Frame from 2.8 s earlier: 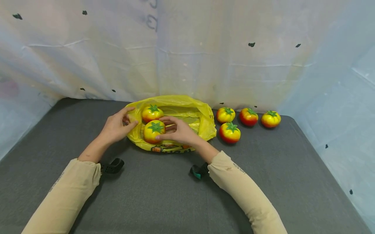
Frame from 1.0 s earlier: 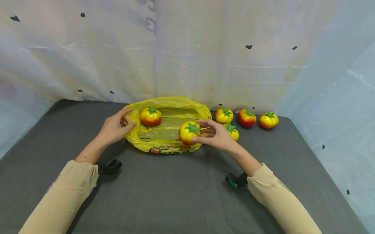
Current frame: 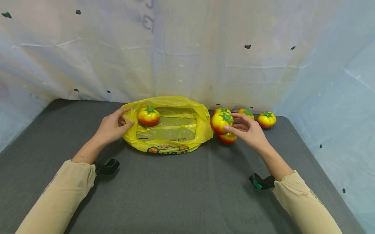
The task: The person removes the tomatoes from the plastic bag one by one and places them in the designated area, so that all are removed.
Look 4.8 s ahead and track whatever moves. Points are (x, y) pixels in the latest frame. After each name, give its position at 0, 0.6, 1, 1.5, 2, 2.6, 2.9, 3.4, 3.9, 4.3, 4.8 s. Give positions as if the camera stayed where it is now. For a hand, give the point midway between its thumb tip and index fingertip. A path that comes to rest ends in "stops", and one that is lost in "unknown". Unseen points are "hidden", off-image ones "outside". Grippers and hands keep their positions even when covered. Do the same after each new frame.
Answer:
red and yellow tomato: (221, 123) (243, 121) (252, 125) (249, 132) stops
right hand: (226, 121) (248, 120) (257, 123) (253, 130) (251, 132) (256, 131) (258, 123) (235, 109) (208, 107) (188, 109) (172, 113)

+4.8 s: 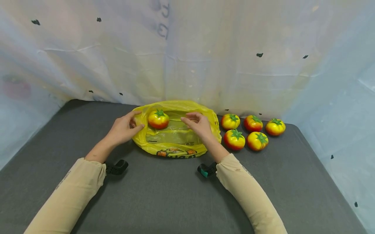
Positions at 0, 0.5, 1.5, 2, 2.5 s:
red and yellow tomato: (158, 120) (158, 120) (157, 122) (160, 124) (167, 126)
right hand: (181, 117) (165, 119) (155, 121) (160, 123) (167, 126)

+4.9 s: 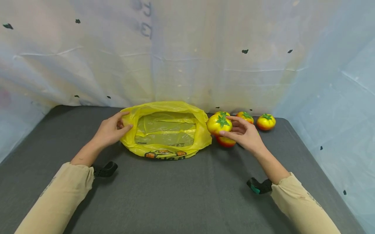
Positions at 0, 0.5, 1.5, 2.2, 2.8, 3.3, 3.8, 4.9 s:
red and yellow tomato: (219, 125) (234, 122) (255, 123) (268, 126) (273, 131) (271, 136) (271, 138) (270, 140)
right hand: (221, 125) (237, 122) (260, 124) (272, 126) (277, 131) (275, 135) (275, 138) (278, 135)

